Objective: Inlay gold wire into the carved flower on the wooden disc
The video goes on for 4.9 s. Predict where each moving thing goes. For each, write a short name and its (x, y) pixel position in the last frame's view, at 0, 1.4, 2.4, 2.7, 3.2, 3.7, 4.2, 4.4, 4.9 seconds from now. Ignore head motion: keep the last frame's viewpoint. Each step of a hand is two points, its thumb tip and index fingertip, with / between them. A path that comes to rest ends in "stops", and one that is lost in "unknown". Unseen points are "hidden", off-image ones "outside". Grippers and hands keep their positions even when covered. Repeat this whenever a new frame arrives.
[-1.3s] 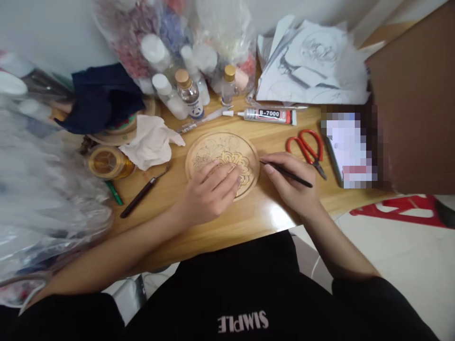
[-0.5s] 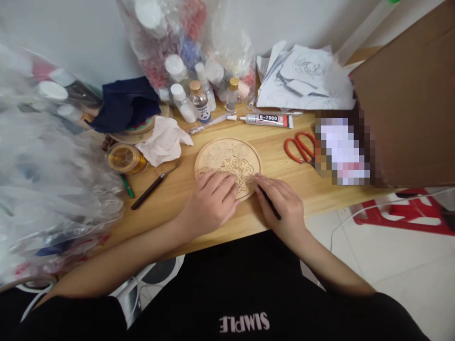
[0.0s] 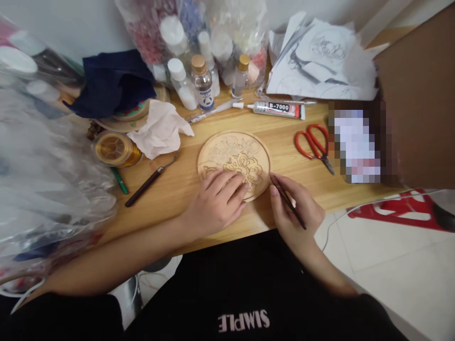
black tweezers: (288, 202) (272, 194) (272, 192) stops
right hand: (272, 193)/(273, 176) (255, 191)/(249, 183) (257, 192)/(248, 181) (257, 193)/(248, 182) (256, 191)/(247, 182) (256, 190)/(248, 181) (257, 191)/(248, 183) (258, 190)/(247, 183) (260, 189)/(244, 188)

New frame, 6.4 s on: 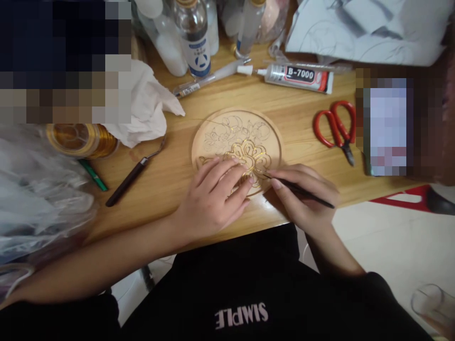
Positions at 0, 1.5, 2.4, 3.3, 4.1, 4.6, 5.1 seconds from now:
black tweezers: (299, 190) (285, 193) (287, 194) (287, 194) (282, 195) stops
strand of gold wire: (232, 134) (234, 132) (239, 131) (238, 126) (234, 122) stops
left hand: (245, 196)/(251, 181) (249, 204)/(251, 183) (248, 201)/(251, 180) (253, 205)/(251, 182) (252, 203)/(250, 181) stops
right hand: (272, 183)/(268, 175) (261, 184)/(256, 178) (263, 187)/(257, 181) (262, 187)/(255, 180) (261, 190)/(252, 183) (264, 190)/(252, 185) (265, 190)/(248, 188)

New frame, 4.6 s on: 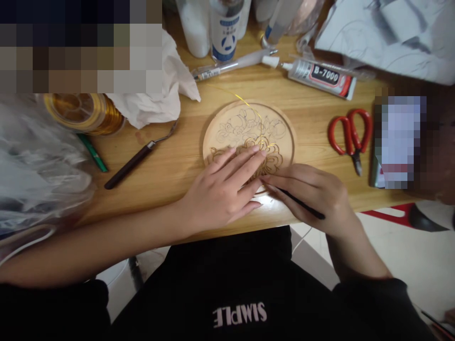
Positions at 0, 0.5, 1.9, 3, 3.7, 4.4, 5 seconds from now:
black tweezers: (294, 198) (294, 199) (320, 192) (300, 199) (300, 199) (319, 196) (304, 190)
strand of gold wire: (256, 115) (256, 112) (259, 133) (261, 131) (262, 131) (261, 127) (259, 118)
right hand: (275, 190)/(265, 183) (278, 189)/(260, 185) (291, 184)/(291, 176) (275, 192)/(272, 184) (275, 192)/(272, 183) (285, 188)/(292, 172) (276, 183)/(272, 175)

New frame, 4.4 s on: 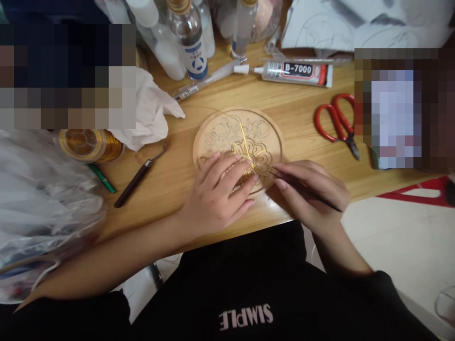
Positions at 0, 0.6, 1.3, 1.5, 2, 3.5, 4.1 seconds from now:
black tweezers: (306, 189) (291, 184) (287, 188) (287, 189) (285, 191) (312, 179) (311, 180)
strand of gold wire: (242, 131) (239, 124) (237, 121) (238, 120) (231, 123) (230, 135) (231, 134)
right hand: (275, 185)/(274, 169) (265, 182)/(259, 174) (264, 187)/(255, 180) (263, 188)/(255, 180) (264, 189)/(251, 184) (283, 176)/(282, 167) (281, 177)/(280, 169)

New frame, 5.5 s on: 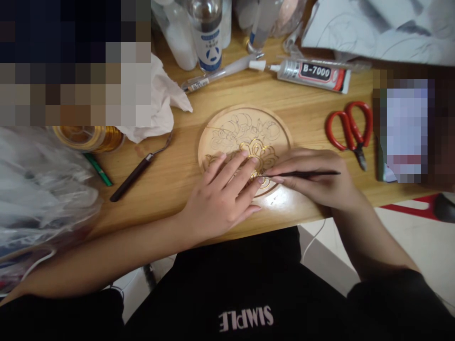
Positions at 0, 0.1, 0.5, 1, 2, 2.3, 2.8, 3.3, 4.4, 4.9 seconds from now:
black tweezers: (302, 174) (302, 174) (302, 175) (300, 176) (333, 162) (313, 168) (312, 162) stops
red-handled scissors: (351, 134) (351, 134) (351, 134) (351, 134) (351, 134) (351, 134) (356, 130) (388, 194) (316, 197) (305, 201)
right hand: (274, 182)/(267, 179) (274, 181)/(267, 179) (273, 183)/(267, 180) (270, 182)/(264, 182) (309, 159)/(303, 150) (326, 163)/(308, 149) (341, 126)/(356, 139) (380, 187)/(400, 189) (344, 184)/(314, 187) (261, 204)/(263, 189)

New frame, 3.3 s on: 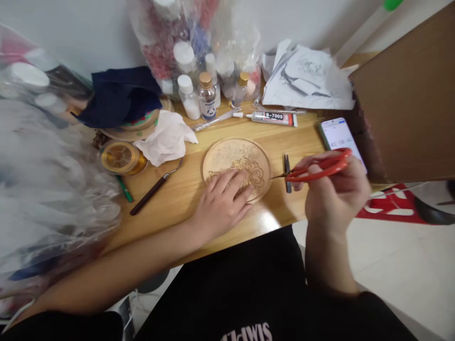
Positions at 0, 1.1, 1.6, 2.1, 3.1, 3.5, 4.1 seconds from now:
red-handled scissors: (313, 169) (283, 180) (283, 191) (273, 185) (279, 184) (281, 183) (309, 160)
strand of gold wire: hidden (228, 154) (226, 153) (224, 151) (219, 149) (214, 151) hidden
right hand: (311, 167)/(318, 165) (293, 168)/(282, 177) (254, 202)/(254, 192) (265, 187)/(259, 185) unknown

